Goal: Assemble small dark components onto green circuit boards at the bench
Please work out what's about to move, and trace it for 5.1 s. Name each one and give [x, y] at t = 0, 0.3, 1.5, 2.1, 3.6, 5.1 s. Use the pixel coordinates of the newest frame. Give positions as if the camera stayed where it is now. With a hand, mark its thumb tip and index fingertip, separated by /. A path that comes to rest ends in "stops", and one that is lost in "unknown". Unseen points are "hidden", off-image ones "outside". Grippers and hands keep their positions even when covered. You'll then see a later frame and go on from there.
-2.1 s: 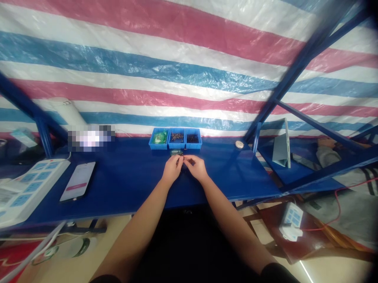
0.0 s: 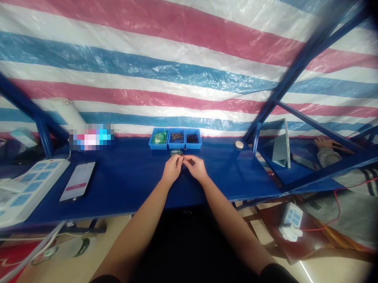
right hand: [185, 161]/[183, 157] [185, 161]/[183, 158] [181, 146]/[182, 139] [185, 152]/[184, 150] [186, 158]/[184, 156] [186, 159]/[185, 156]

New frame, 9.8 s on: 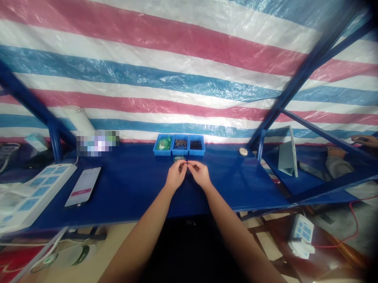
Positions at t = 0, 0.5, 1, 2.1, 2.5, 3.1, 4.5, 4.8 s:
left hand: [186, 166]/[187, 164] [186, 165]/[187, 166] [187, 165]/[188, 165] [186, 165]/[188, 165] [186, 165]/[187, 166] [187, 165]/[187, 166] [179, 163]/[181, 164] [178, 162]/[176, 158]
right hand: [189, 166]/[188, 162] [189, 166]/[188, 162] [190, 165]/[189, 162] [189, 166]/[188, 162] [189, 166]/[188, 162] [189, 165]/[188, 162] [181, 161]/[181, 157] [186, 155]/[184, 157]

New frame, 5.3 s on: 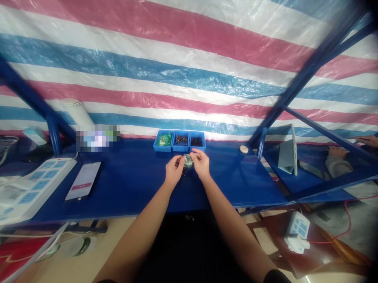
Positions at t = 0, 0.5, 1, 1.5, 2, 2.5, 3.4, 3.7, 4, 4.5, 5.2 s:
right hand: [192, 154]/[192, 150] [190, 159]/[189, 161] [191, 158]/[190, 158] [193, 158]/[192, 157] [192, 158]/[192, 156] [192, 158]/[192, 157] [192, 158]/[195, 152] [192, 158]/[193, 155] [191, 159]/[191, 158] stops

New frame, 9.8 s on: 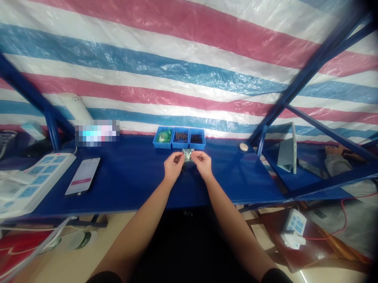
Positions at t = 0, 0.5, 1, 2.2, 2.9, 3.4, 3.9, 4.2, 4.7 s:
small green circuit board: [188, 155] [188, 155] [187, 155] [188, 156] [170, 132] [168, 134] [164, 137] stops
left hand: [184, 157]/[183, 155] [185, 157]/[184, 156] [182, 156]/[183, 155] [187, 157]/[187, 158] [173, 135]/[170, 131] [173, 133]/[167, 132] [186, 148]/[188, 150] [185, 158]/[188, 158] [187, 159]/[189, 157]

